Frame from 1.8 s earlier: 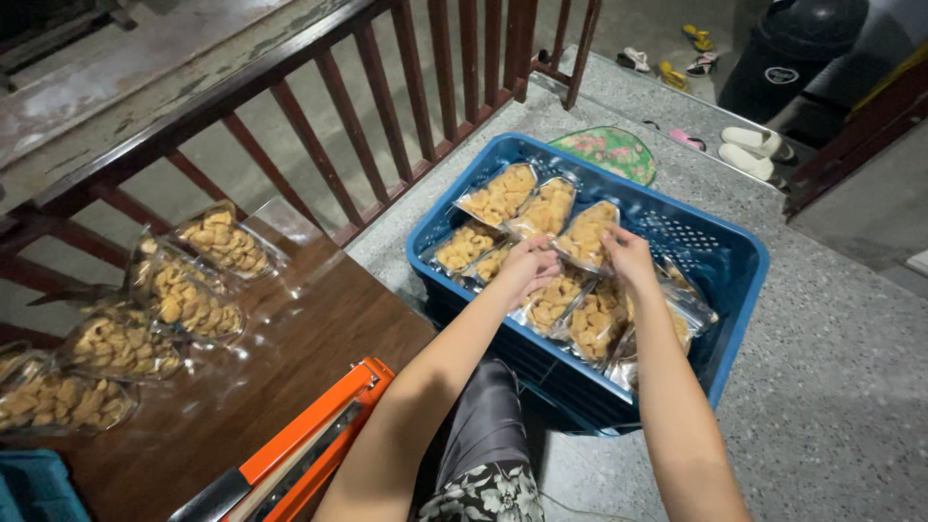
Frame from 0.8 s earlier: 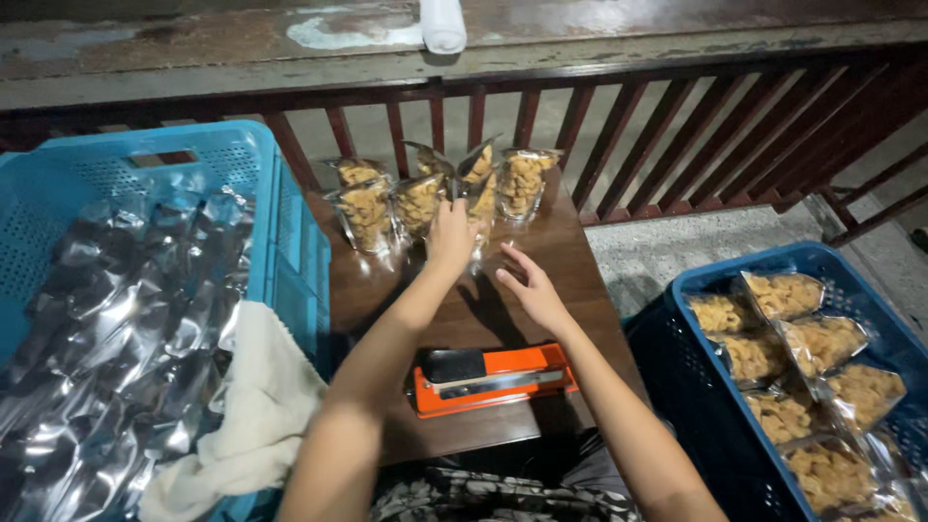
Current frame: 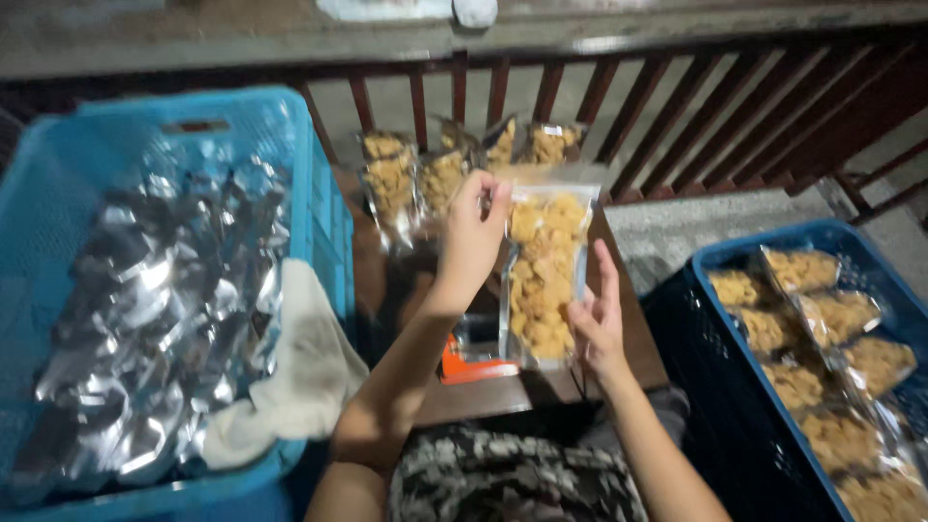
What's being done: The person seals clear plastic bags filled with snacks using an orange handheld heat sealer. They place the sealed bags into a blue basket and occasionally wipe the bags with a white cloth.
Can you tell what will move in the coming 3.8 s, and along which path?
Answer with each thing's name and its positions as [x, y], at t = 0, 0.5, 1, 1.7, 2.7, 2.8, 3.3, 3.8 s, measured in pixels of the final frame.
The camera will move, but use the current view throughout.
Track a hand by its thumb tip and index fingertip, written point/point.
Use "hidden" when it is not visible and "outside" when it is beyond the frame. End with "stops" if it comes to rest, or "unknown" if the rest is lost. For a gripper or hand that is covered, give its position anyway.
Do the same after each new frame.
orange heat sealer: [476, 355] [538, 345] [532, 345] [532, 345] [533, 344] [533, 343] [530, 348] [522, 350]
clear bag of snacks: [547, 268] [541, 422] [534, 412] [534, 415] [533, 416] [532, 416] [533, 416] [603, 430]
left hand: [505, 188]/[497, 194] [479, 326]/[468, 307] [471, 334]/[457, 319] [470, 339]/[454, 327] [469, 338]/[455, 323] [469, 338]/[455, 322] [470, 341]/[457, 325] [570, 350]/[570, 318]
right hand: [570, 311]/[595, 254] [566, 420]/[558, 401] [552, 412]/[553, 386] [552, 416]/[552, 390] [550, 418]/[557, 393] [547, 416]/[555, 390] [530, 424]/[552, 386] [602, 446]/[619, 400]

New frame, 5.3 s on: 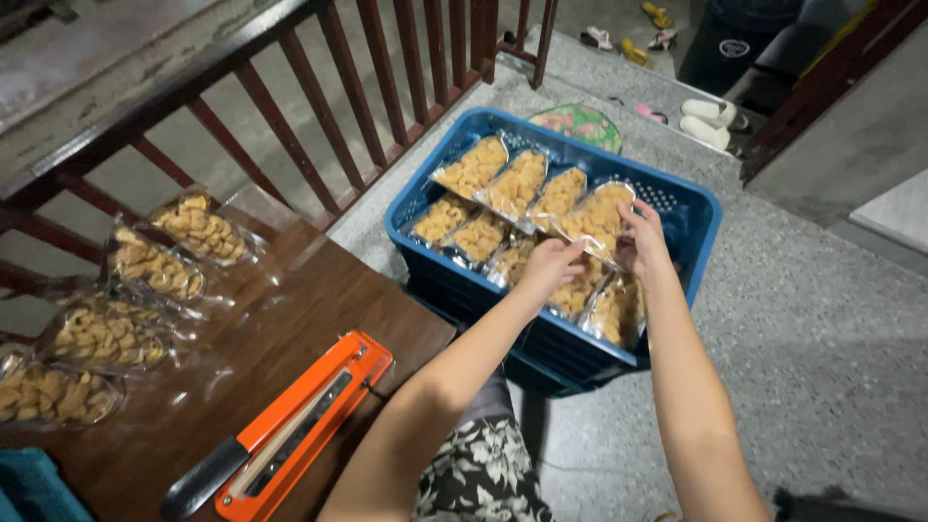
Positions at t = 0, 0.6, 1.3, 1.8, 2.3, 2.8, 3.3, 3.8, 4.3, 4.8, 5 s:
orange heat sealer: [290, 428] [290, 428] [290, 428] [290, 428] [290, 428] [298, 414] [308, 409] [322, 395] stops
clear bag of snacks: [109, 336] [109, 336] [109, 336] [116, 322] [10, 453] [325, 468] [350, 457] stops
left hand: [582, 247]/[580, 250] [539, 270]/[545, 260] [236, 318]/[249, 316] [74, 333]/[68, 326] outside [206, 441]/[200, 432] [229, 461]/[208, 450] [255, 451]/[232, 443] stops
right hand: [622, 208]/[637, 202] [610, 200]/[613, 193] [295, 325]/[284, 320] [296, 351]/[284, 335] [220, 416]/[207, 360] [342, 463]/[329, 418] [355, 451]/[348, 422] [352, 444]/[345, 416] [343, 449]/[346, 417] [340, 455]/[355, 414] [340, 458]/[355, 416]

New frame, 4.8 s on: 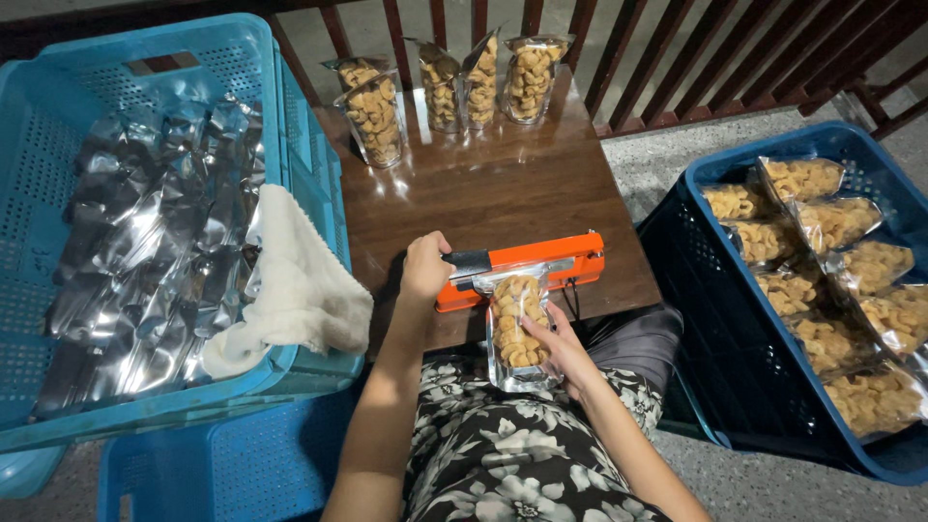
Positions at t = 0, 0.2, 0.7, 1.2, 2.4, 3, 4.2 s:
orange heat sealer: [519, 267] [519, 266] [518, 267] [517, 270] [500, 273] stops
clear bag of snacks: [519, 323] [519, 323] [519, 327] [519, 327] [809, 371] [895, 374] [919, 376]
left hand: [448, 268]/[442, 250] [447, 268]/[443, 251] [448, 268]/[442, 251] [452, 269]/[443, 250] [729, 326]/[747, 301] [846, 362]/[841, 350] [441, 144]/[441, 121]
right hand: [528, 321]/[539, 302] [527, 323]/[538, 303] [524, 325]/[532, 311] [525, 326]/[529, 312] [883, 433]/[878, 410] [926, 361]/outside [528, 160]/[521, 145]

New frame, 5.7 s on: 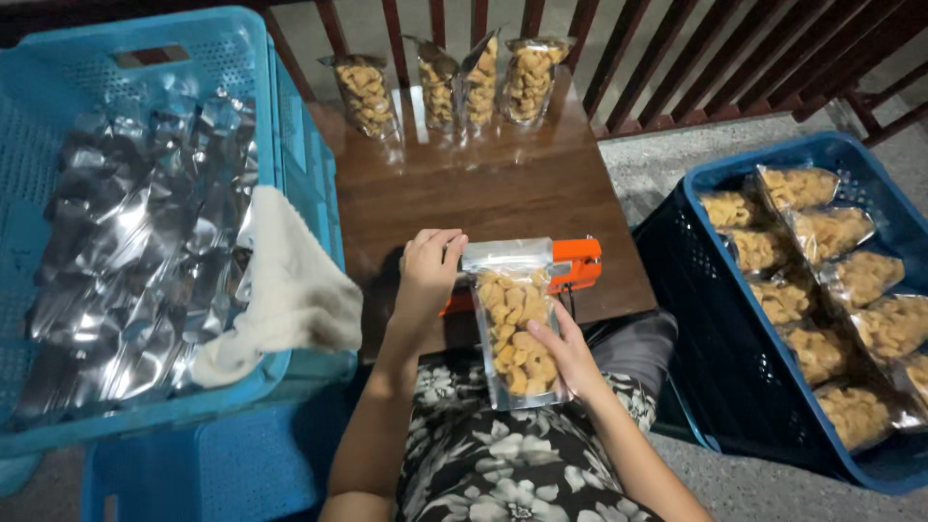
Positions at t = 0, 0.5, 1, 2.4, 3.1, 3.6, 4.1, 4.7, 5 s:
clear bag of snacks: [516, 326] [515, 334] [519, 330] [520, 331] [520, 329] [522, 326] [582, 341] [816, 215] [782, 193]
left hand: [460, 240]/[458, 235] [462, 253]/[455, 237] [454, 261]/[449, 247] [455, 265]/[450, 252] [454, 261]/[448, 248] [455, 259]/[449, 246] [493, 247]/[492, 230] [749, 215]/[782, 215] [725, 195]/[754, 181]
right hand: [533, 326]/[532, 295] [530, 326]/[520, 317] [532, 316]/[522, 306] [532, 315]/[528, 307] [533, 316]/[526, 305] [533, 312]/[523, 308] [605, 333]/[588, 318] [812, 223]/[805, 220] [772, 208]/[787, 213]

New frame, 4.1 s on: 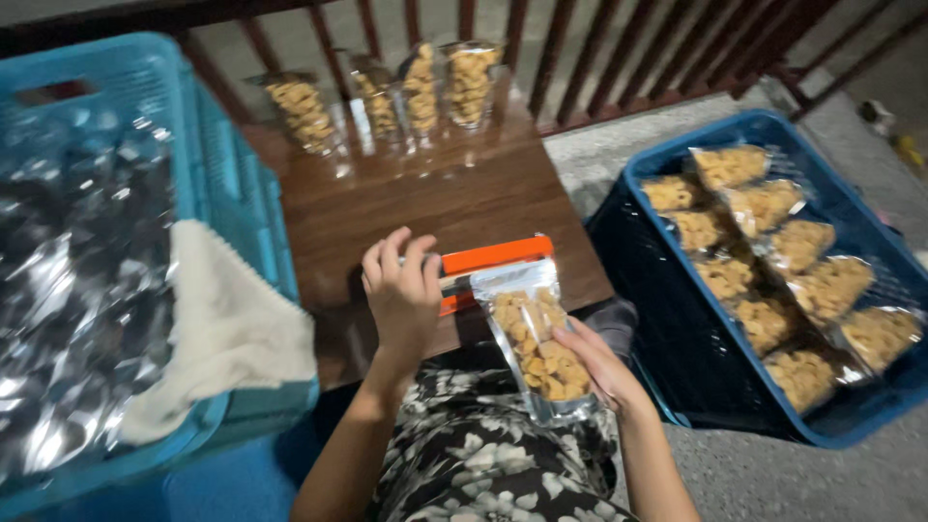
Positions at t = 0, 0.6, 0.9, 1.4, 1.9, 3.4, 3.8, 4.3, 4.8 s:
clear bag of snacks: [536, 341] [739, 190] [710, 172] [715, 174] [702, 179] stops
clear bag of snacks: [302, 113] [302, 113] [302, 113] [302, 113] [302, 113] [377, 199] [373, 196] [368, 204] [414, 241]
left hand: [433, 260]/[429, 243] [678, 198]/[708, 193] [658, 180]/[682, 164] [651, 203]/[672, 180] [533, 153]/[536, 137] [397, 242]/[398, 182] [403, 197]/[398, 184] [381, 213]/[383, 193] [352, 239]/[349, 242]
right hand: [558, 329]/[542, 316] [739, 197]/[734, 195] [706, 186]/[721, 190] [714, 192]/[730, 193] [564, 162]/[571, 143] [490, 241]/[487, 227] [500, 257]/[495, 243] [493, 265]/[487, 252] [467, 287]/[481, 228]

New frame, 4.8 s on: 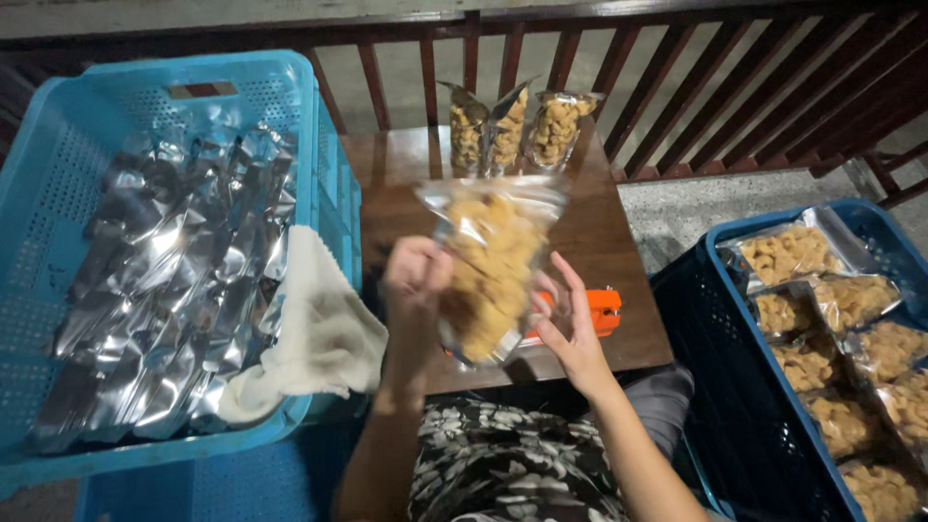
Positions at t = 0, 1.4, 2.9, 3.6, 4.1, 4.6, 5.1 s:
clear bag of snacks: [490, 268] [536, 374] [535, 374] [536, 374] [537, 374] [541, 378] [586, 392]
left hand: [441, 260]/[436, 262] [465, 305]/[457, 293] [461, 305]/[452, 293] [462, 304]/[452, 291] [461, 305]/[452, 292] [465, 302]/[454, 287] [518, 327]/[510, 304]
right hand: [541, 324]/[559, 266] [546, 368]/[540, 355] [543, 364]/[538, 356] [545, 366]/[539, 354] [545, 367]/[539, 354] [554, 370]/[543, 360] [608, 391]/[595, 368]

